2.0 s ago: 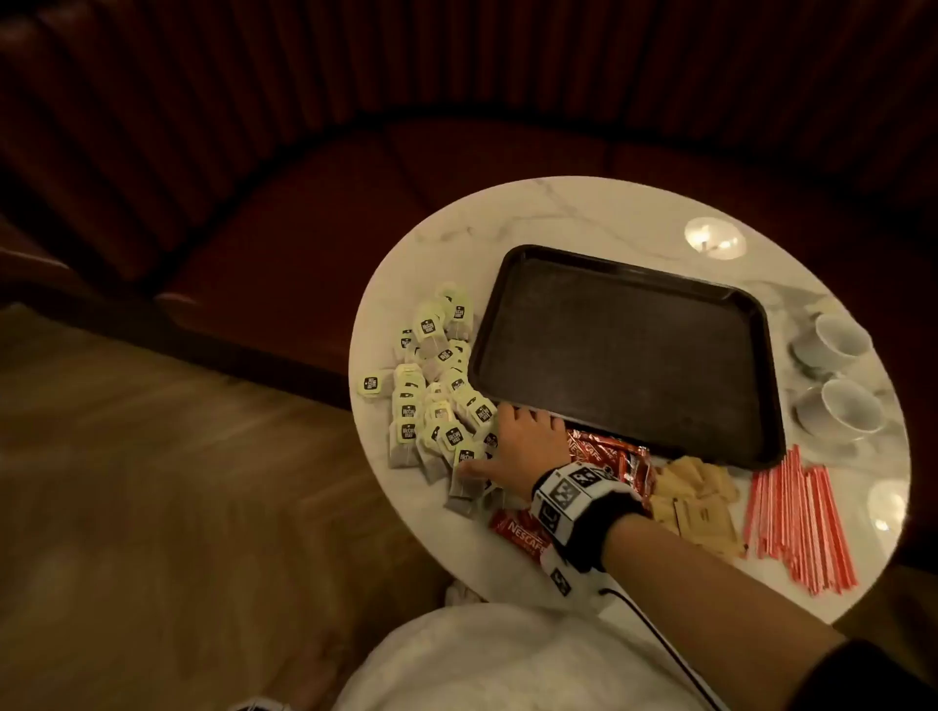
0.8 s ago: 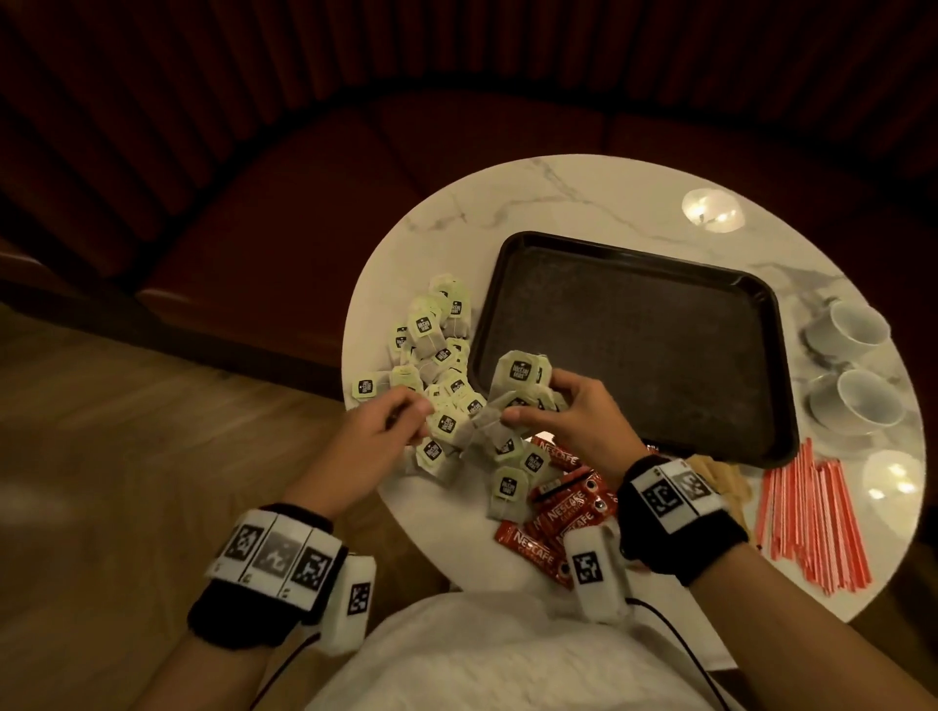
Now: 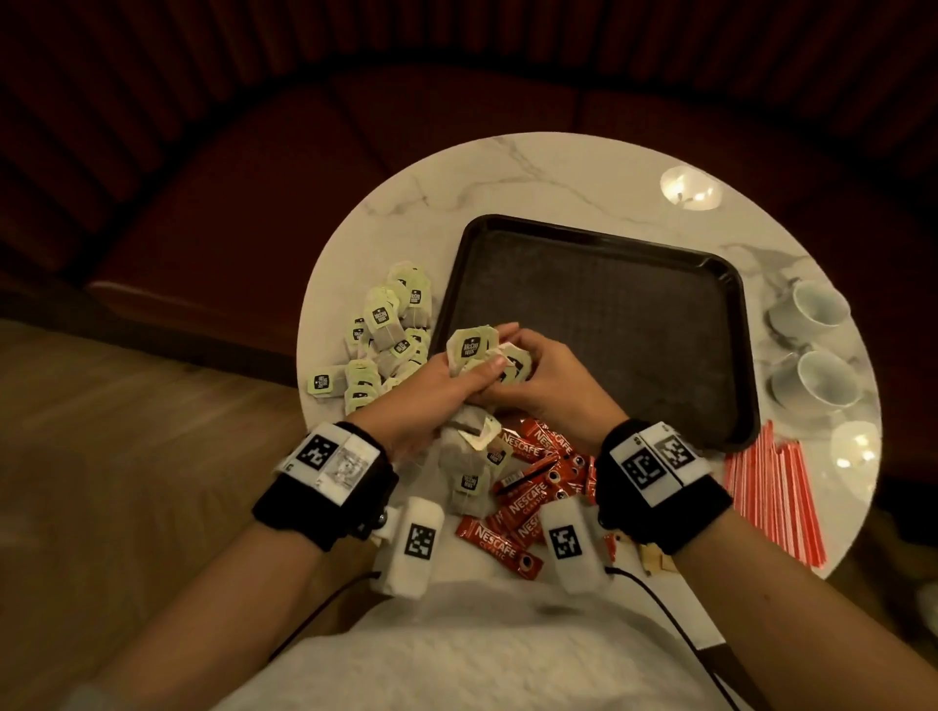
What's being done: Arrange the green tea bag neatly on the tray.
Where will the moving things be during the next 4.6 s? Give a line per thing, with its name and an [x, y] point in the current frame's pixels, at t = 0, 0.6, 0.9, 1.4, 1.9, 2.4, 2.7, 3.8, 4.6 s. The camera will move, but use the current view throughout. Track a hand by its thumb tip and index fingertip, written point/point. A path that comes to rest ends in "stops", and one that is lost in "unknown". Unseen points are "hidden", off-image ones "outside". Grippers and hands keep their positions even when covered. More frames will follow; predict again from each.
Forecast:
bunch of green tea bags: [484, 359] [463, 325] [437, 334] [469, 358] [458, 351] [452, 329] [455, 330] [443, 343] [435, 323]
green tea bag: hidden hidden hidden hidden hidden hidden hidden [477, 325] [480, 293]
left hand: [509, 356]/[525, 339] [480, 310]/[490, 319] [448, 314]/[451, 308] [474, 337]/[478, 329] [437, 322]/[445, 312] [441, 309]/[468, 311] [445, 303]/[477, 304] [455, 308]/[472, 318] [471, 310]/[476, 305]
right hand: [472, 394]/[478, 351] [460, 400]/[464, 398] [493, 404]/[492, 404] [490, 398]/[490, 396] [492, 374]/[502, 353] [462, 347]/[452, 337] [461, 348]/[458, 331] [468, 336]/[487, 327] [492, 306]/[494, 311]

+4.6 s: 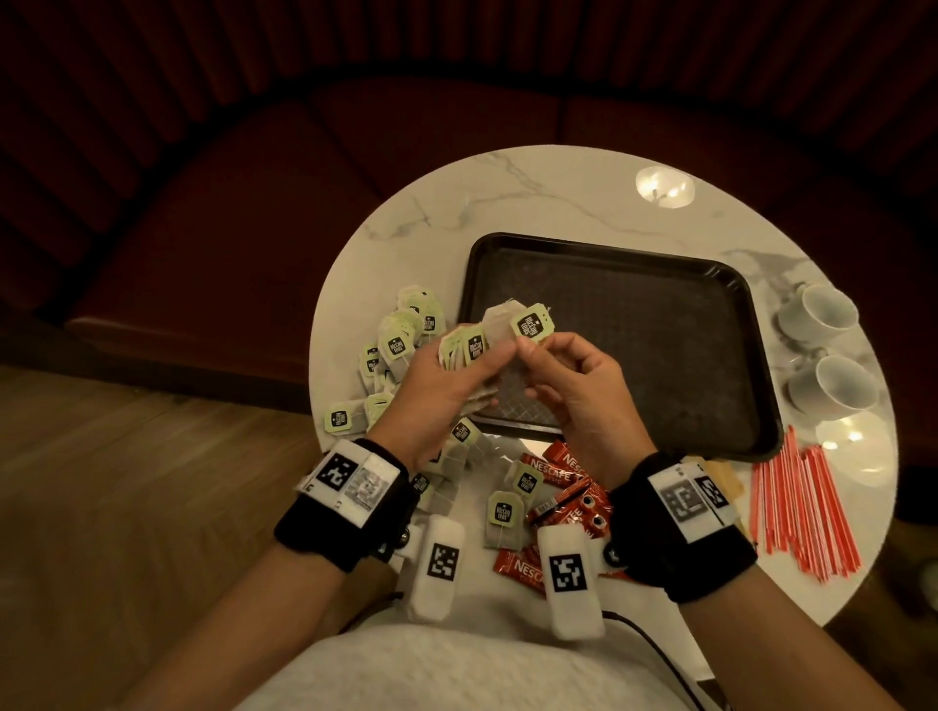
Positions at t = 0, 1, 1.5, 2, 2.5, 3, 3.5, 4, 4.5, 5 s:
green tea bag: [514, 327] [520, 326] [513, 328] [530, 339] [540, 362] [531, 380] [537, 377] [544, 378] [532, 381] [529, 372]
left hand: [507, 345]/[505, 336] [498, 325]/[502, 319] [492, 326]/[493, 320] [512, 340]/[517, 332] [523, 354]/[527, 351] [514, 374]/[525, 363] [522, 370]/[538, 358] [530, 372]/[545, 364] [531, 359]/[548, 355] [526, 350]/[540, 345]
right hand: [531, 341]/[531, 345] [548, 348]/[541, 362] [554, 362]/[541, 356] [547, 359]/[530, 350] [572, 339]/[556, 331] [571, 351]/[552, 344] [576, 347]/[556, 341] [568, 346]/[550, 348] [566, 357]/[548, 356] [573, 353]/[555, 358]

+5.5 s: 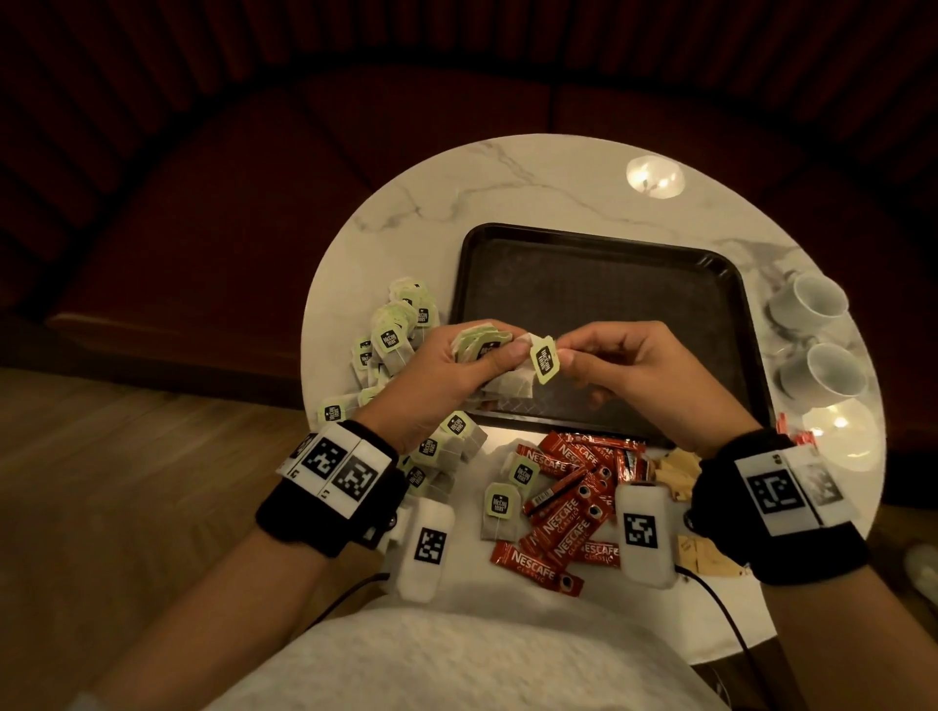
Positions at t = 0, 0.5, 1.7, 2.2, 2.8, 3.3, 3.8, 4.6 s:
bunch of green tea bags: [479, 347] [471, 342] [489, 347] [471, 332] [475, 334] [482, 327] [477, 322] [490, 320]
green tea bag: [523, 367] [521, 356] [537, 376] [524, 332] [529, 331] [532, 327] [533, 318] [567, 307]
left hand: [528, 344]/[543, 338] [514, 329]/[523, 328] [535, 356]/[533, 345] [510, 318]/[507, 313] [527, 324]/[524, 324] [530, 319]/[526, 313] [528, 311]/[523, 307] [540, 331]/[537, 313]
right hand: [562, 354]/[543, 354] [572, 338]/[557, 340] [565, 337]/[549, 343] [545, 357]/[527, 350] [557, 337]/[560, 314] [560, 326]/[550, 321] [558, 329]/[549, 335] [572, 333]/[563, 308]

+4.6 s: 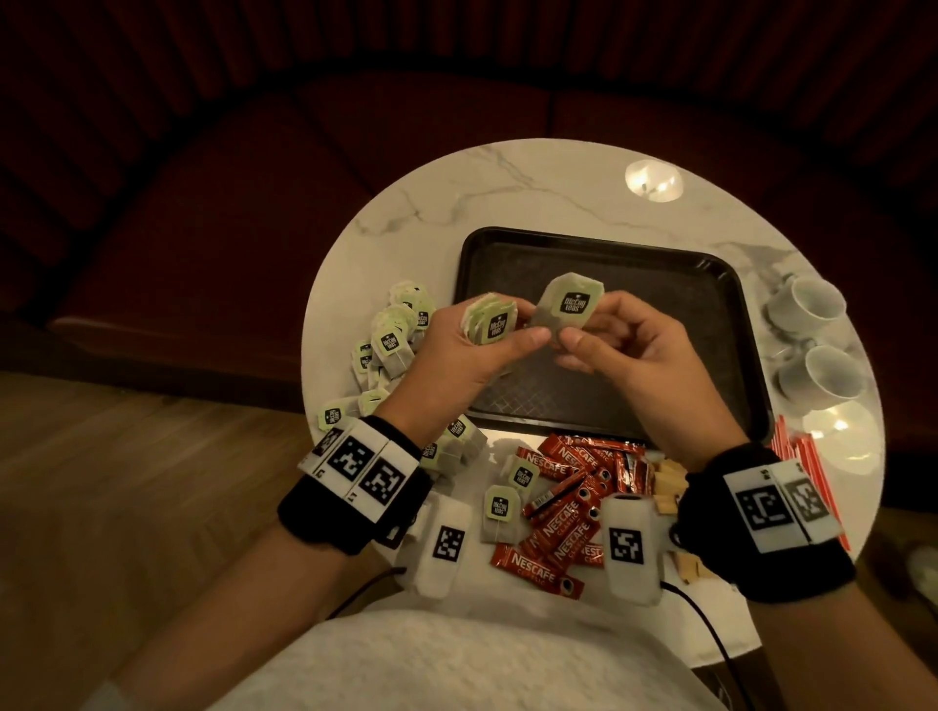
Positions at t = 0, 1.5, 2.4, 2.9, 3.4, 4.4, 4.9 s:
bunch of green tea bags: [490, 323] [466, 308] [412, 298] [410, 294] [417, 286] [410, 264] [414, 259]
green tea bag: [566, 309] [517, 247] [490, 225] [479, 222] [469, 192] stops
left hand: [539, 333]/[537, 316] [515, 305]/[510, 294] [425, 259]/[434, 276] [421, 257]/[432, 273] [427, 245]/[442, 270] [448, 257]/[447, 248] [457, 253]/[451, 238]
right hand: [571, 335]/[562, 310] [542, 280]/[530, 270] [506, 247]/[507, 240] [497, 247]/[501, 229] [480, 220]/[478, 221] [480, 244]/[470, 222] [481, 251]/[479, 239]

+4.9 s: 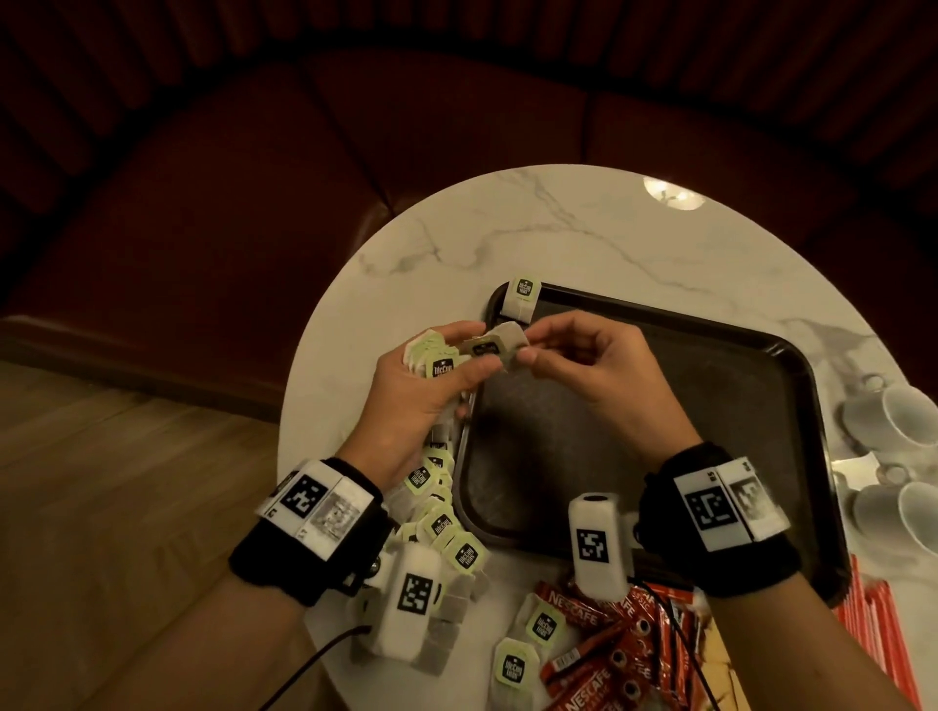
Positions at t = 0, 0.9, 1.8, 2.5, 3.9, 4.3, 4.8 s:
bunch of green tea bags: [434, 361] [438, 352] [434, 393] [446, 373] [427, 332] [421, 321] [416, 351]
green tea bag: [495, 346] [523, 314] [515, 303] [511, 294] stops
green tea bag: hidden hidden [440, 398] [448, 377] [500, 290] [495, 301] [536, 299]
left hand: [494, 363]/[485, 332] [491, 340]/[482, 325] [445, 327]/[475, 364] [407, 296]/[481, 315] [488, 322]/[477, 306] [479, 315]/[475, 308] [445, 314]/[450, 318]
right hand: [524, 357]/[522, 338] [529, 340]/[528, 327] [522, 325]/[529, 315] [486, 338]/[489, 319] [521, 326]/[517, 312] [521, 330]/[511, 315] [548, 326]/[545, 311]

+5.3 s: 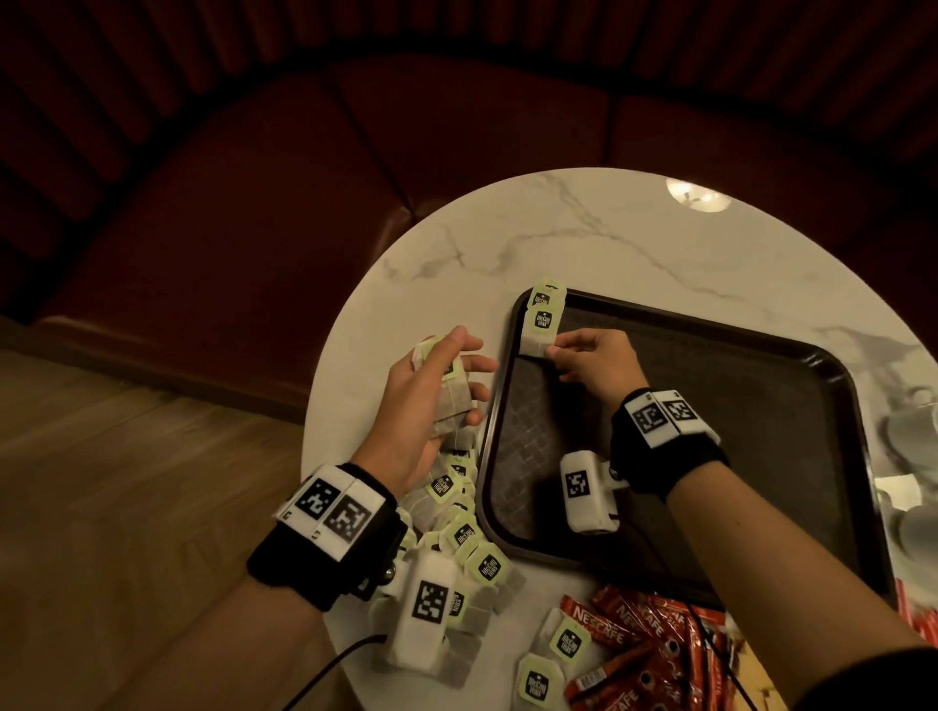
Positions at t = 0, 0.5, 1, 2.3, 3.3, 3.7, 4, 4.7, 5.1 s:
bunch of green tea bags: [446, 384] [446, 390] [456, 380] [467, 362] [451, 400] [454, 401] [464, 397] [467, 379] [452, 357]
green tea bag: hidden hidden [456, 373] [542, 324] [535, 353] [534, 355] [532, 368] stops
green tea bag: hidden hidden hidden hidden [454, 411] [457, 408] [464, 405] [480, 382] [533, 328]
left hand: [460, 329]/[481, 344] [463, 331]/[482, 348] [425, 305]/[494, 337] [527, 362]/[524, 343] [467, 337]/[489, 362] [453, 322]/[491, 356] [445, 313]/[503, 348] [440, 305]/[501, 339] [500, 337]/[503, 332]
right hand: [546, 350]/[549, 344] [544, 350]/[553, 345] [522, 340]/[524, 340] [551, 354]/[546, 333] [540, 369]/[544, 359] [546, 354]/[553, 344] [523, 346]/[517, 347] [510, 361]/[504, 352] [573, 317]/[559, 308]

